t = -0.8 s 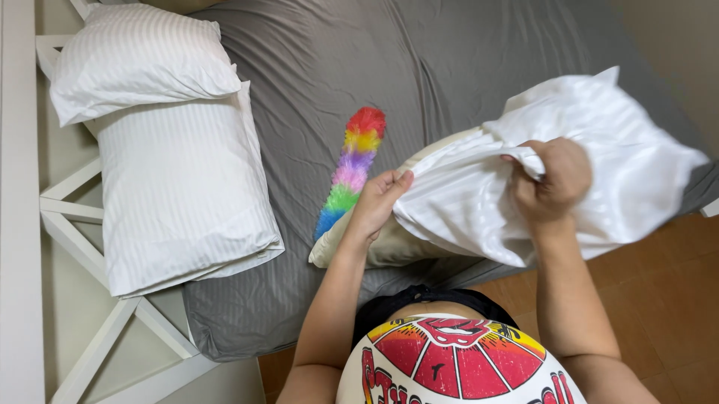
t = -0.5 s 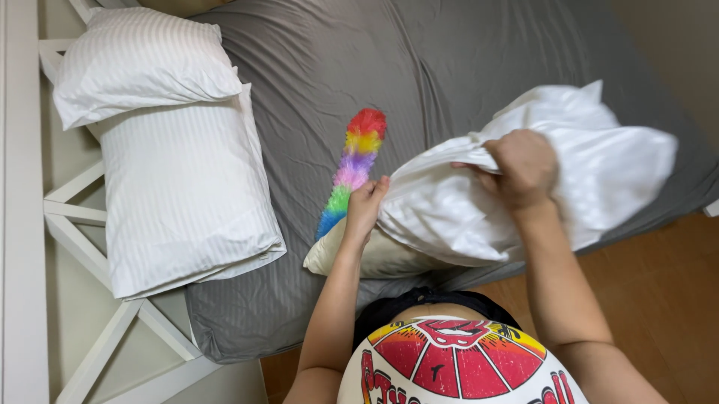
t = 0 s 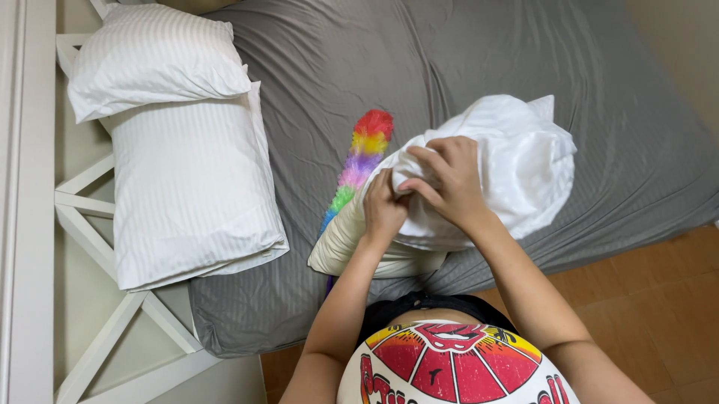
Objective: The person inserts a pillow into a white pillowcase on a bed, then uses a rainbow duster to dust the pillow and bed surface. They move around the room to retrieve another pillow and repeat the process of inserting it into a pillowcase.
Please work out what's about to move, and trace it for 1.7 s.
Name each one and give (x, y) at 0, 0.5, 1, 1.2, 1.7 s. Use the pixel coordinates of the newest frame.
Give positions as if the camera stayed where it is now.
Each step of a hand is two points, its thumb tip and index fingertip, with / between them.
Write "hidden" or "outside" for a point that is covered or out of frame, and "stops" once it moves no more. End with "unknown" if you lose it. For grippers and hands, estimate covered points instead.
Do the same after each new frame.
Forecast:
white striped pillowcase: (494, 168) (398, 157) (351, 165) (334, 168) (327, 187)
bare cream pillow: (388, 245) (389, 254) (374, 259) (380, 263) (377, 268)
left hand: (415, 188)/(402, 169) (324, 186)/(327, 187) (268, 209)/(247, 195) (352, 185)/(361, 169) (334, 195)/(326, 170)
right hand: (401, 187)/(417, 160) (491, 155)/(487, 163) (439, 165)/(434, 164) (428, 175)/(416, 178) (409, 182)/(401, 189)

